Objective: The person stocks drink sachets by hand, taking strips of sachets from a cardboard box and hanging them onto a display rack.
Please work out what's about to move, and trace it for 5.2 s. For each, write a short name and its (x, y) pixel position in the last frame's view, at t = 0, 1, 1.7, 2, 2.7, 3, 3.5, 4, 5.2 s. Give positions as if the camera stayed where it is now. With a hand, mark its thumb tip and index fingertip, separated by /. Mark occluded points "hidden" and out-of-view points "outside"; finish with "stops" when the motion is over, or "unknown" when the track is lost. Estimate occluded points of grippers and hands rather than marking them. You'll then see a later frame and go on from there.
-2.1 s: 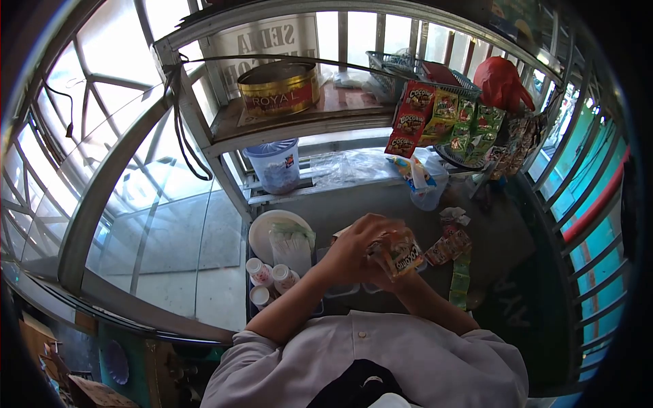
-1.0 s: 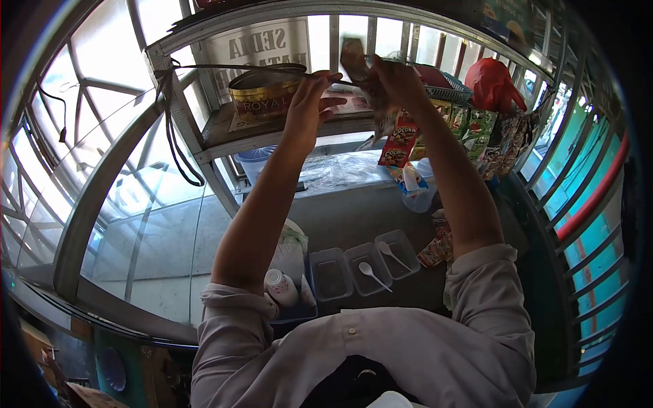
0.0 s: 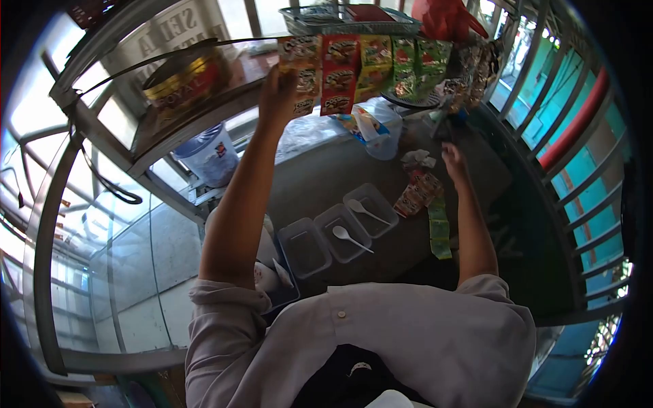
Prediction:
yellow Teajus sachet strip: (439, 224) (408, 151) (283, 180) (272, 170) (233, 48) (255, 76) (242, 82) (262, 101) (245, 83)
left hand: (296, 71)/(291, 66) (336, 186)/(340, 174) (247, 164)/(265, 138) (249, 174)/(268, 145) (249, 139)/(253, 134) (258, 125)/(260, 121) (268, 149)/(268, 143) (235, 115)/(225, 97) (252, 123)/(255, 122)
right hand: (441, 154)/(443, 146) (410, 165)/(413, 138) (341, 228)/(325, 216) (322, 220)/(313, 217) (257, 12)/(268, 13) (262, 28)/(278, 22) (245, 53)/(252, 42) (241, 47)/(251, 48) (265, 42)/(265, 33)

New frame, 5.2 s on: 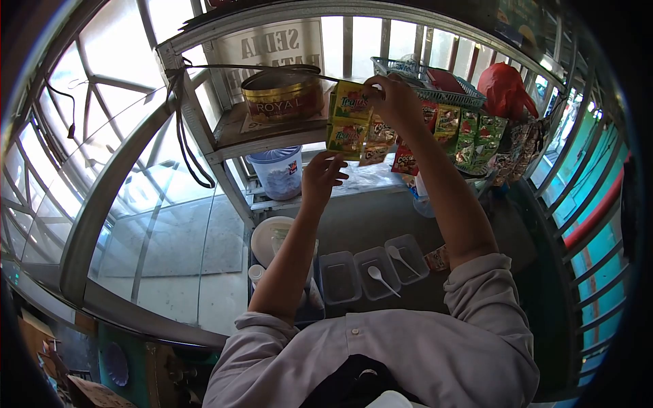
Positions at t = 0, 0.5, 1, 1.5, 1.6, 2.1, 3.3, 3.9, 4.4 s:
orange Cocorio sachet strip: (438, 259) (438, 259) (446, 256) (445, 251) (443, 247) (458, 209) (329, 121) (325, 127) (313, 123)
left hand: (339, 154)/(339, 154) (305, 193)/(310, 197) (318, 211)/(323, 214) (309, 219)/(316, 223) (310, 221)/(316, 224) (345, 228)/(359, 238) (328, 49)/(315, 34) (328, 78)/(318, 75) (329, 81)/(321, 78)
right hand: (367, 89)/(367, 81) (451, 163)/(456, 151) (449, 254)/(464, 252) (447, 256)/(462, 250) (452, 246)/(463, 244) (475, 202)/(471, 196) (351, 137)/(350, 147) (349, 130)/(344, 133) (395, 228)/(388, 231)

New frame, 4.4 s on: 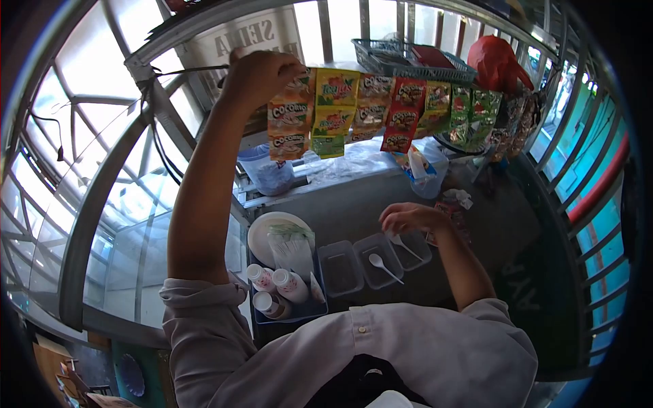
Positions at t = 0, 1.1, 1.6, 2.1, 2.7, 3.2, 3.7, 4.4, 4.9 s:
red Cocorio sachet strip: hidden (412, 203) (335, 211) (270, 132) (243, 109) (244, 94) (260, 96) (241, 118) (251, 77)
left hand: (302, 69)/(295, 67) (330, 231)/(341, 233) (315, 204)/(314, 192) (241, 87)/(231, 81) (249, 52)/(241, 56) (254, 66)/(249, 62) (236, 70)/(227, 68) (253, 138)/(244, 119) (237, 77)/(241, 76)
right hand: (390, 215)/(384, 218) (423, 212)/(424, 209) (355, 263)/(344, 254) (317, 212)/(303, 209) (362, 218)/(356, 211) (430, 208)/(430, 204) (333, 173)/(329, 157) (239, 64)/(237, 60) (255, 25)/(269, 23)

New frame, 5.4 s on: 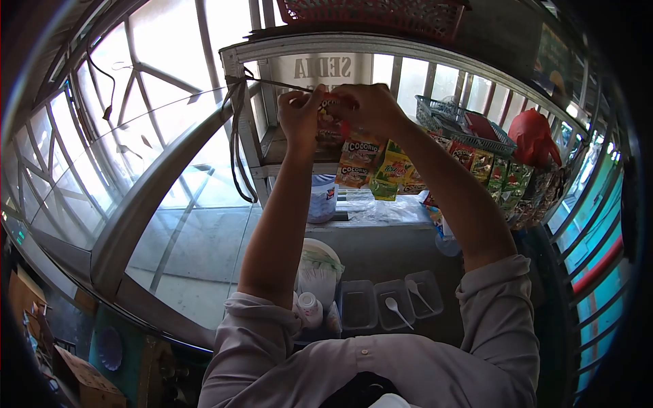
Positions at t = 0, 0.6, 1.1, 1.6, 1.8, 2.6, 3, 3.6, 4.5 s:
maroon Marimas sachet strip: (474, 282) (474, 282) (470, 278) (473, 270) (467, 226) (342, 149) (317, 132) (317, 141) (295, 142)
left hand: (319, 86)/(306, 92) (316, 151)/(314, 145) (324, 230)/(326, 229) (341, 241)/(343, 242) (413, 282)/(424, 296) (344, 98)/(331, 86) (337, 74)/(315, 64) (340, 100)/(320, 92) (303, 93)/(307, 91)
right hand: (336, 104)/(337, 86) (463, 159)/(464, 144) (469, 293)/(480, 291) (484, 258)/(484, 250) (495, 213)/(488, 207) (374, 259)/(361, 228) (330, 226)/(319, 183) (338, 206)/(317, 174) (358, 276)/(346, 243)

